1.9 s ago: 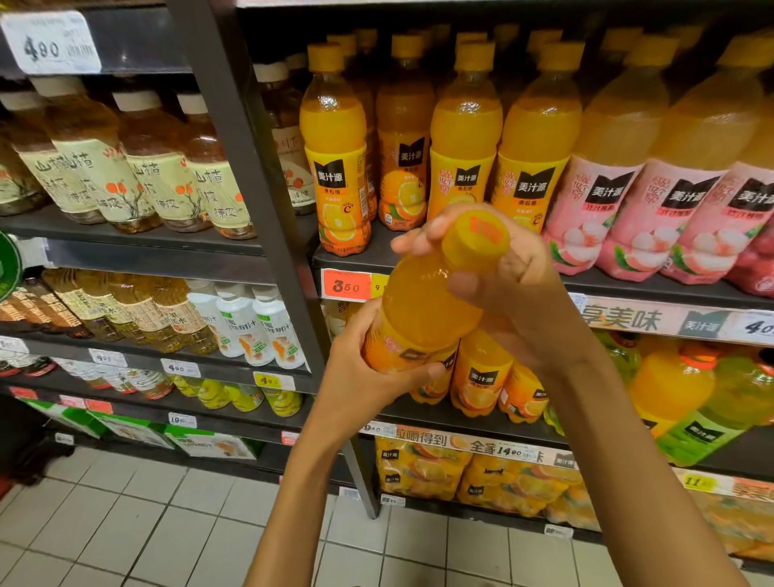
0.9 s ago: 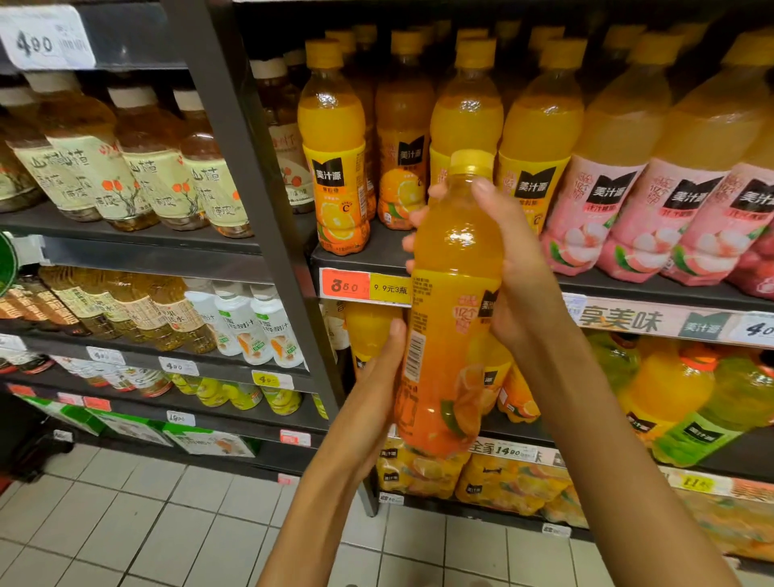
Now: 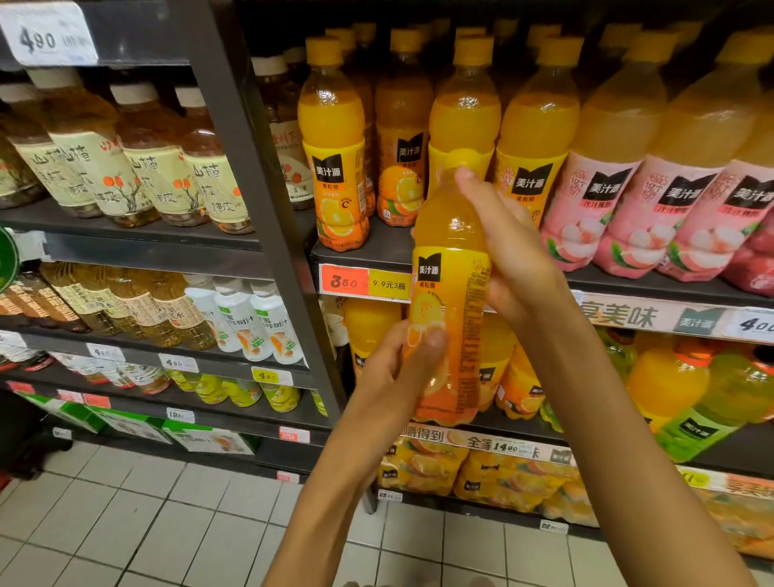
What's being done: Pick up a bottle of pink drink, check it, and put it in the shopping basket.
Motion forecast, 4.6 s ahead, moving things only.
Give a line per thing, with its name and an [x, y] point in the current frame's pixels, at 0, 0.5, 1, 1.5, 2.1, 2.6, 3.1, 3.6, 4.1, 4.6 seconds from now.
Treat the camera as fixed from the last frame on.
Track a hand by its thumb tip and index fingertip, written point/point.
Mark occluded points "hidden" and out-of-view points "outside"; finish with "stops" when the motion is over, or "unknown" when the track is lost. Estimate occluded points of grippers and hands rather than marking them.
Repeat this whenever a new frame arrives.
orange juice bottle with yellow cap: [450, 290] [429, 255] [402, 206] [397, 167] [393, 151] stops
orange juice bottle with yellow cap: [464, 123] [464, 123] [464, 123] [464, 123] [464, 123] [447, 131] [464, 158] [493, 278] [508, 310] [518, 326]
left hand: [449, 324]/[454, 316] [455, 349]/[410, 286] [423, 268]/[372, 215] [415, 235]/[366, 203] [413, 225]/[362, 194] [414, 222]/[360, 193] [472, 262]/[412, 201] [521, 368]/[494, 312] [487, 321]/[495, 314] [472, 331]/[518, 326]
right hand: [451, 170]/[431, 182] [414, 200]/[415, 136] [367, 198]/[381, 119] [373, 131]/[423, 48] [380, 129]/[414, 86] [442, 66]/[480, 78] [435, 121]/[442, 113] [493, 152]/[450, 166] [521, 154]/[472, 178] [526, 155]/[473, 205]

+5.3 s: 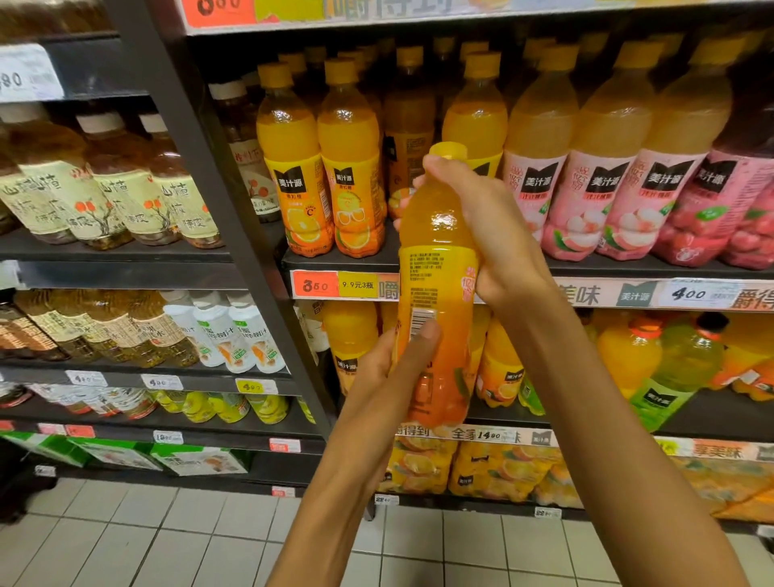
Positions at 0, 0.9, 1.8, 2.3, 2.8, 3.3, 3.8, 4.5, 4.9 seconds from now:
orange juice bottle with yellow cap: [438, 288] [431, 306] [426, 297] [429, 299] [439, 308] [437, 301] [429, 294] [437, 298] [425, 290]
left hand: [438, 326]/[452, 311] [424, 312]/[466, 323] [466, 358]/[436, 319] [443, 351]/[415, 286] [466, 391]/[441, 324] [409, 322]/[451, 325] [404, 317]/[439, 299] [423, 315]/[465, 319] [424, 320]/[444, 310]
right hand: [421, 163]/[409, 186] [406, 185]/[388, 201] [411, 215]/[401, 194] [401, 312]/[398, 257] [420, 242]/[395, 227] [449, 185]/[400, 194] [444, 181]/[402, 186] [445, 177]/[402, 197] [431, 174]/[401, 196]

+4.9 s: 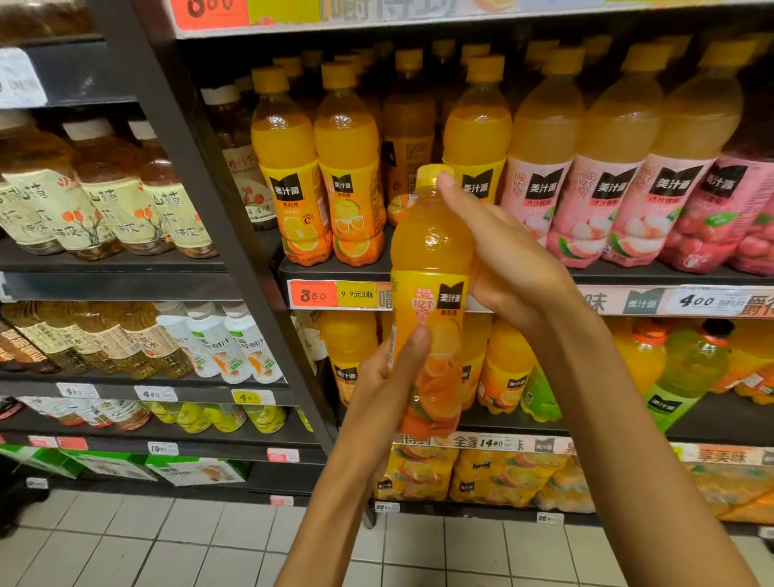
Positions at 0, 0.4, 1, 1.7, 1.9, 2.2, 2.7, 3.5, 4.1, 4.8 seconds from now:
orange juice bottle with yellow cap: [431, 305] [438, 312] [417, 235] [415, 184] [412, 176] [410, 170] stops
orange juice bottle with yellow cap: [476, 151] [476, 151] [476, 151] [476, 151] [476, 151] [476, 151] [476, 151] [487, 197] [469, 318] [612, 341]
left hand: [429, 336]/[449, 322] [428, 328]/[460, 331] [445, 305]/[413, 254] [433, 260]/[385, 217] [425, 256]/[378, 215] [426, 252]/[381, 215] [428, 249]/[385, 221] [501, 271]/[438, 212] [474, 358]/[491, 329] [589, 333]/[612, 341]
right hand: [434, 182]/[402, 205] [423, 198]/[402, 220] [399, 203]/[407, 146] [389, 147]/[422, 96] [387, 142]/[428, 95] [409, 158]/[425, 110] [441, 118]/[461, 90] [482, 118]/[475, 117] [484, 168]/[450, 209] [610, 167]/[584, 211]

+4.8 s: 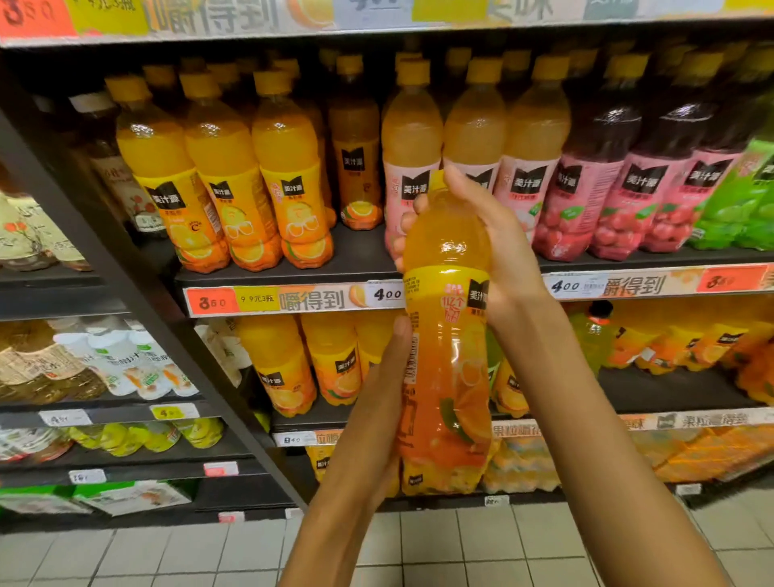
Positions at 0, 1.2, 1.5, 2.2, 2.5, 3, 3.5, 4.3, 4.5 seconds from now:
orange juice bottle with yellow cap: [445, 327] [442, 360] [443, 315] [433, 299] [442, 291] [422, 293] [411, 284] [415, 293] [411, 307]
left hand: [412, 320]/[456, 326] [447, 337]/[480, 339] [476, 374]/[455, 344] [438, 365]/[410, 296] [444, 389]/[417, 305] [414, 334]/[440, 312] [362, 297]/[419, 300] [394, 310]/[432, 304] [378, 321]/[423, 312]
right hand: [437, 170]/[416, 210] [404, 264]/[385, 287] [423, 196]/[408, 211] [425, 289]/[406, 243] [430, 243]/[402, 233] [421, 165]/[379, 175] [425, 157]/[384, 171] [390, 158]/[366, 175] [377, 180]/[363, 205]

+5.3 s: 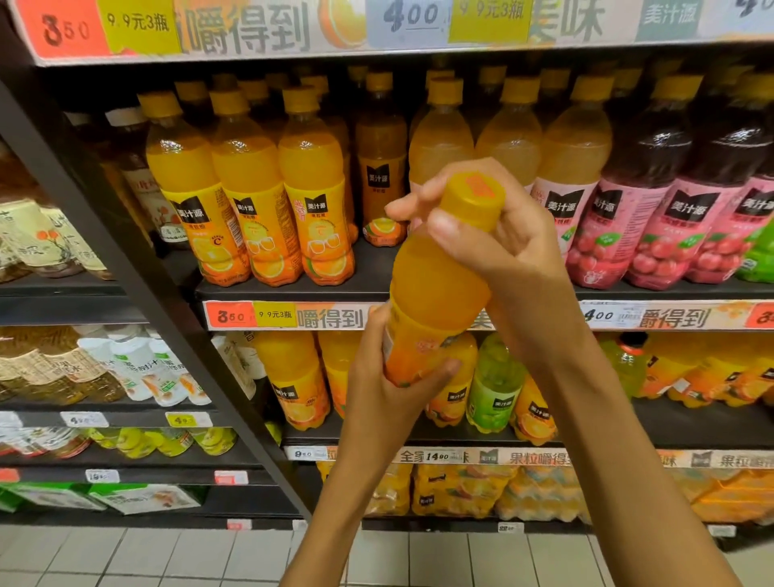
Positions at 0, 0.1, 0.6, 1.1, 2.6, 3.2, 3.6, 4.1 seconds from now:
orange juice bottle with yellow cap: [433, 290] [432, 295] [432, 320] [416, 295] [378, 191] stops
pink-label peach drink bottle: [440, 155] [440, 155] [440, 155] [440, 155] [440, 155] [422, 154] [435, 179] [498, 260]
left hand: [462, 360]/[419, 301] [439, 352]/[397, 290] [452, 395]/[456, 353] [376, 325]/[449, 336] [395, 269]/[353, 252] [393, 269]/[347, 245] [429, 289]/[391, 247] [479, 334]/[470, 307]
right hand: [422, 220]/[420, 198] [430, 263]/[433, 223] [424, 221]/[407, 194] [419, 178]/[391, 175] [363, 190]/[404, 146] [419, 135]/[459, 135] [405, 179]/[431, 145] [504, 130]/[454, 145]

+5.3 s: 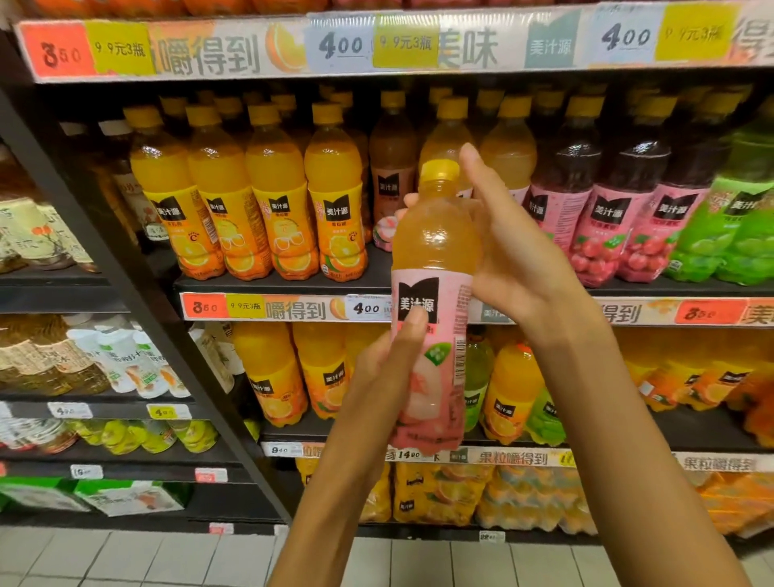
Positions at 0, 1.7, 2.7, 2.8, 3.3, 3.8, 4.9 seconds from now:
pink-label peach drink bottle: [433, 306] [427, 294] [425, 286] [426, 272] [419, 288] [410, 283] [414, 304]
left hand: [425, 307]/[464, 321] [435, 363]/[435, 339] [433, 381]/[434, 329] [419, 341]/[428, 311] [384, 295]/[451, 328] [373, 290]/[436, 320] [383, 289]/[449, 299]
right hand: [449, 158]/[409, 195] [392, 185]/[405, 227] [399, 222]/[381, 179] [407, 197]/[409, 171] [431, 170]/[380, 185] [424, 164]/[392, 185] [417, 201]/[396, 220]

